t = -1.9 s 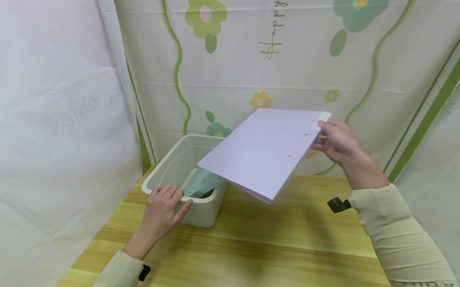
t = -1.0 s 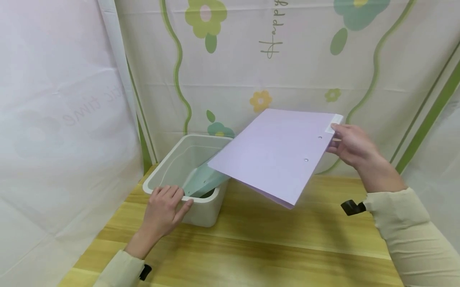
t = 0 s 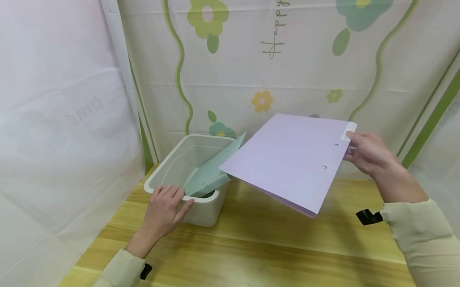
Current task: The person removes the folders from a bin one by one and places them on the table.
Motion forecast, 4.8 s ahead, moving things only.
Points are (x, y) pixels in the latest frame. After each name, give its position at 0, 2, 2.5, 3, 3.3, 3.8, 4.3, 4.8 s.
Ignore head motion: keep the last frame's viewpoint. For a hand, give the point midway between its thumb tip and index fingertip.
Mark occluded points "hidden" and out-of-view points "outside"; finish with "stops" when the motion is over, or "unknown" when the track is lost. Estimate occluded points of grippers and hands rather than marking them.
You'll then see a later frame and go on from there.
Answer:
purple folder: (292, 159) hidden hidden hidden (303, 177) (296, 181) (291, 182) (287, 185)

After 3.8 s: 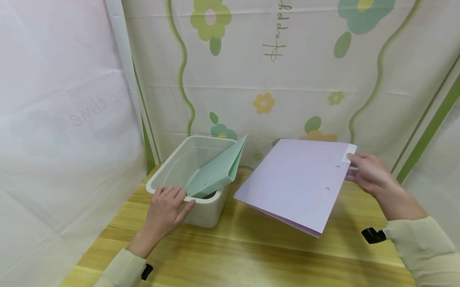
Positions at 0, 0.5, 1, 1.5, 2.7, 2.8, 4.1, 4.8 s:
purple folder: (298, 183) (292, 184) (288, 187) (284, 188) (275, 192) (275, 192) (268, 198) (266, 200)
right hand: (344, 154) (340, 154) (335, 156) (330, 157) (319, 161) (318, 161) (311, 167) (307, 167)

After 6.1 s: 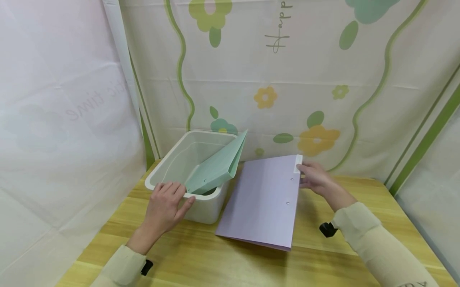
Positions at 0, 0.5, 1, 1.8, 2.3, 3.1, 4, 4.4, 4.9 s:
right hand: (298, 165) (294, 167) (291, 169) (289, 177) (290, 179) (290, 185) (296, 180) (290, 180) (282, 179)

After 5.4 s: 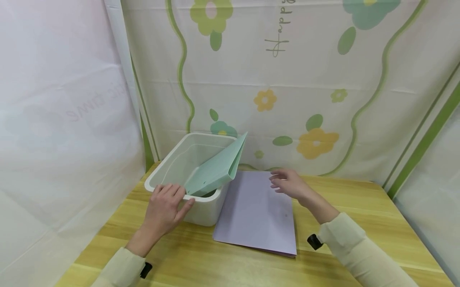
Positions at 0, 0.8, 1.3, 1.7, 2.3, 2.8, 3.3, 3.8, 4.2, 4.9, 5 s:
mint green folder: (218, 168) (218, 168) (218, 168) (218, 168) (218, 168) (217, 168) (214, 167) (213, 167) (210, 165) (206, 163) (205, 162)
right hand: (273, 178) (264, 177) (256, 176) (250, 176) (234, 176) (228, 175) (222, 173) (217, 170) (215, 168) (204, 162) (202, 162)

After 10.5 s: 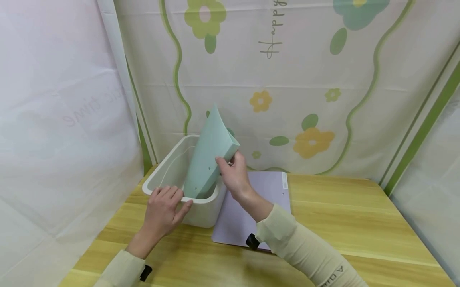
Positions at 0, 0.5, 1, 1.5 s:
mint green folder: (211, 152) (213, 151) (215, 147) (217, 144)
right hand: (218, 152) (223, 150) (227, 148) (231, 145)

